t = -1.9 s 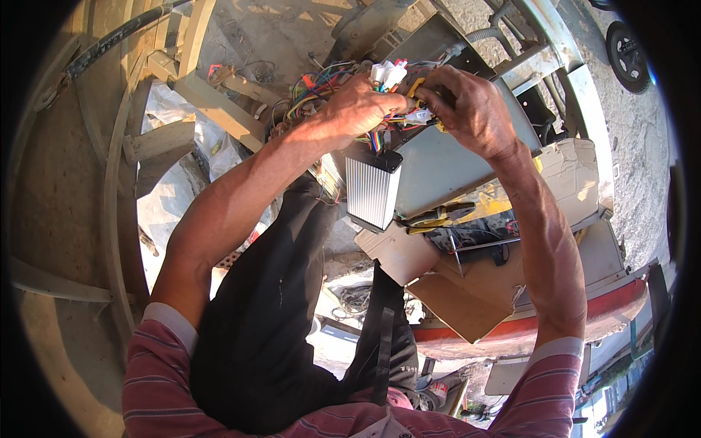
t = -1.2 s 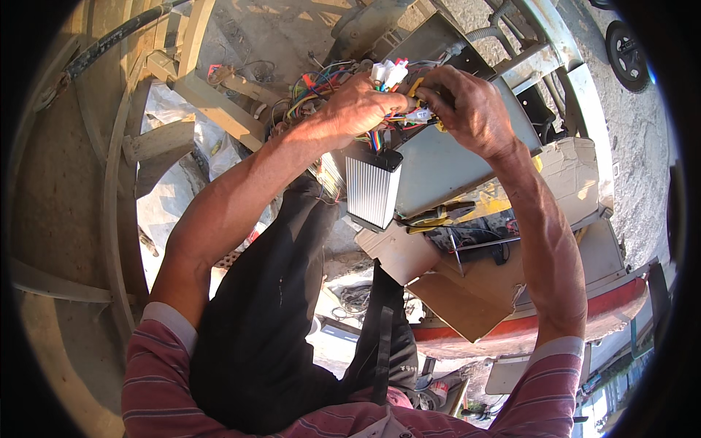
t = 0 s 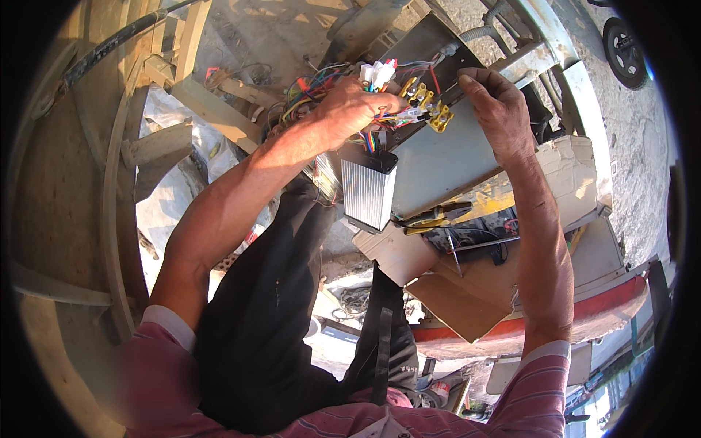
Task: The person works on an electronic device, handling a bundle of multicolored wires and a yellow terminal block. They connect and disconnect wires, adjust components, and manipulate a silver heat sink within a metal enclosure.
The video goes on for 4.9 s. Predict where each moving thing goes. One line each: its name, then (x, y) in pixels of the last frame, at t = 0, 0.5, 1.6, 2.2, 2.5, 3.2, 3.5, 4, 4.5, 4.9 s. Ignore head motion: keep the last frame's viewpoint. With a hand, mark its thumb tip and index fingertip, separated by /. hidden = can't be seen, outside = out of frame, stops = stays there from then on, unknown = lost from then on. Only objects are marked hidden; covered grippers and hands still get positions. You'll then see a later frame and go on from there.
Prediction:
multicolored wire bundle with white plugs: (379, 106) (379, 105) (351, 100) (349, 103) (350, 103) (365, 112) (375, 127) (378, 123) (386, 120) (384, 120)
left hand: (397, 105)/(399, 104) (396, 99)/(401, 103) (357, 91)/(366, 85) (350, 91)/(361, 79) (350, 96)/(356, 86) (375, 110)/(379, 88) (395, 123)/(395, 121) (394, 118)/(398, 115) (400, 114)/(405, 111) (398, 113)/(403, 108)
right hand: (463, 79)/(461, 77) (440, 98)/(441, 107) (431, 103)/(438, 116) (433, 105)/(439, 119) (433, 106)/(440, 121) (436, 107)/(440, 120) (434, 105)/(439, 116) stops

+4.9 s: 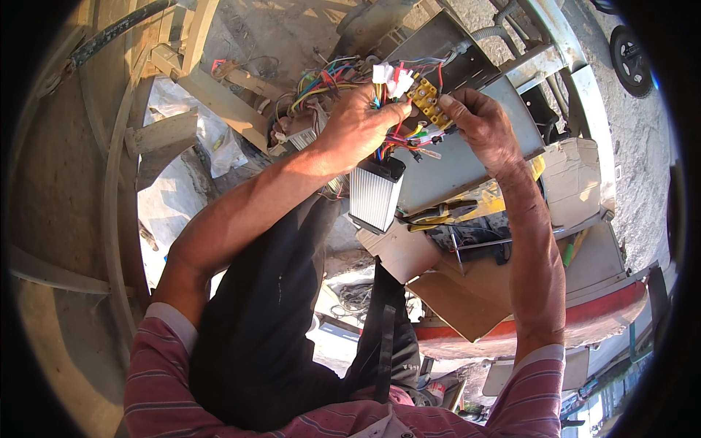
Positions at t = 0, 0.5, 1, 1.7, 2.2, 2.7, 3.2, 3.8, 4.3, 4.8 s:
yellow terminal block: (428, 103) (428, 105) (432, 101) (434, 95) (435, 93) (434, 91) (433, 90) (433, 90) stops
multicolored wire bundle with white plugs: (394, 114) (400, 119) (403, 116) (406, 108) (409, 107) (409, 106) (408, 106) (407, 106) (391, 108) (389, 115)
left hand: (408, 107)/(413, 103) (418, 110)/(426, 101) (422, 109)/(423, 99) (424, 97)/(429, 88) (424, 95)/(429, 89) (425, 93)/(429, 86) (422, 93)/(428, 88) (423, 94)/(427, 88) (407, 93)/(412, 90) (398, 118)/(402, 115)
right hand: (442, 98)/(445, 114) (440, 104)/(445, 111) (433, 71)/(435, 83) (445, 81)/(445, 86) (444, 80)/(450, 81) (442, 94)/(446, 85) (442, 83)/(448, 84) (452, 93)/(440, 89) (453, 90)/(443, 91) (452, 90)/(444, 94)

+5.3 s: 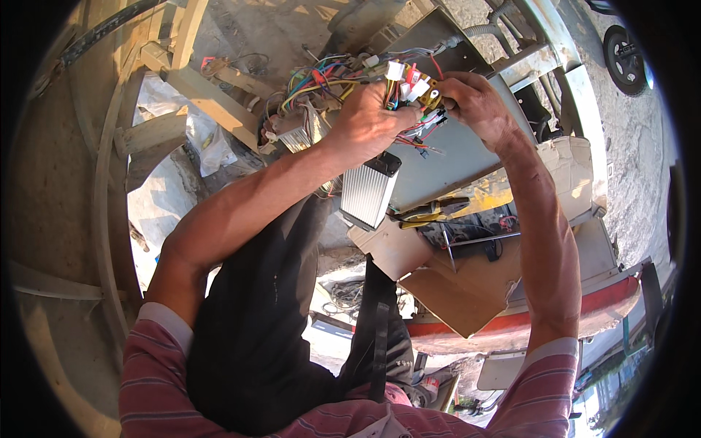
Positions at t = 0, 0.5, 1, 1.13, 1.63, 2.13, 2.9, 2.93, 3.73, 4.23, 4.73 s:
multicolored wire bundle with white plugs: (407, 111) (404, 114) (411, 112) (410, 112) (407, 114) (408, 115) (414, 122) stops
left hand: (421, 112)/(423, 108) (416, 110)/(421, 103) (422, 106)/(422, 97) (422, 104)/(421, 96) (420, 100)/(424, 91) (421, 100)/(423, 94) (429, 101)/(432, 98) (429, 101)/(433, 98) (427, 108)/(430, 117) stops
right hand: (447, 101)/(435, 92) (438, 99)/(434, 93) (442, 85)/(432, 91) (439, 85)/(430, 90) (437, 87)/(428, 89) (434, 87)/(427, 95) (436, 84)/(426, 91) (436, 84)/(425, 91) (468, 99)/(452, 84) (471, 97)/(455, 90) (456, 101)/(447, 93)

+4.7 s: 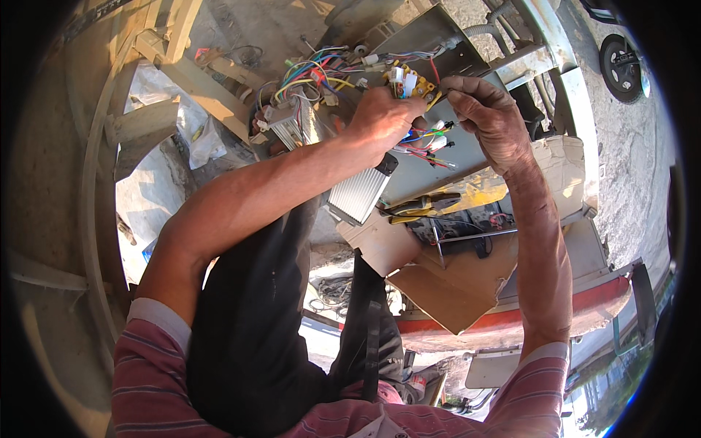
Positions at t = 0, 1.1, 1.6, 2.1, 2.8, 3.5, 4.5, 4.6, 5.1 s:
right hand: (452, 96)/(442, 88) (440, 103)/(432, 93) (444, 103)/(437, 92) (444, 103)/(443, 95) (447, 103)/(442, 96) (445, 101)/(442, 95) (443, 102)/(443, 93) stops

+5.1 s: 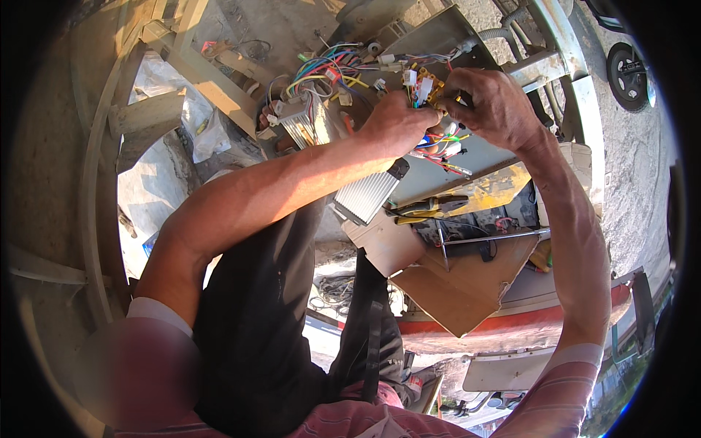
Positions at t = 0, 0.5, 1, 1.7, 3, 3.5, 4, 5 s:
multicolored wire bundle with white plugs: (425, 125) (425, 125) (425, 125) (422, 125) (418, 174) (400, 191) (407, 191) (398, 193)
left hand: (440, 113)/(442, 117) (440, 112)/(443, 115) (440, 113)/(442, 116) (439, 116)/(441, 117) (399, 195)/(417, 172) (416, 188)/(391, 182) (404, 188)/(415, 176) (414, 208)/(402, 189)
right hand: (450, 103)/(454, 95) (454, 105)/(457, 94) (455, 104)/(454, 97) (439, 100)/(446, 97) (444, 98)/(441, 108) (444, 96)/(443, 110) (439, 110)/(440, 110) (439, 116)/(438, 107)

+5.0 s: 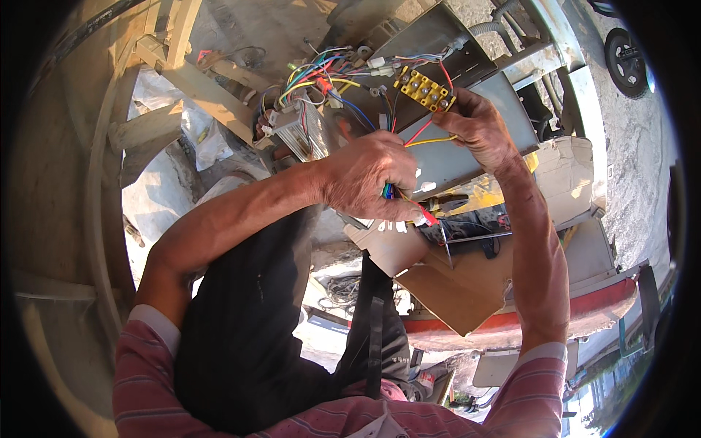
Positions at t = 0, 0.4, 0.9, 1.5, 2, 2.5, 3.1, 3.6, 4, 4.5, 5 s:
silver finned controller box: (365, 204) (360, 208) (360, 208) (361, 194) (366, 187) stops
multicolored wire bundle with white plugs: (396, 196) (402, 192) (404, 193) (412, 155) (422, 147) (422, 147) (422, 147) (422, 147) (422, 147) (422, 147) (428, 151)
left hand: (411, 212)/(399, 193) (413, 220)/(408, 193) (414, 224)/(406, 198) (426, 175)/(416, 148) (378, 67)/(383, 59) (381, 64)/(393, 50) (384, 53)/(388, 53) (384, 47)/(384, 54) (383, 49)/(383, 48) (376, 54)/(377, 43) (420, 142)/(416, 123)

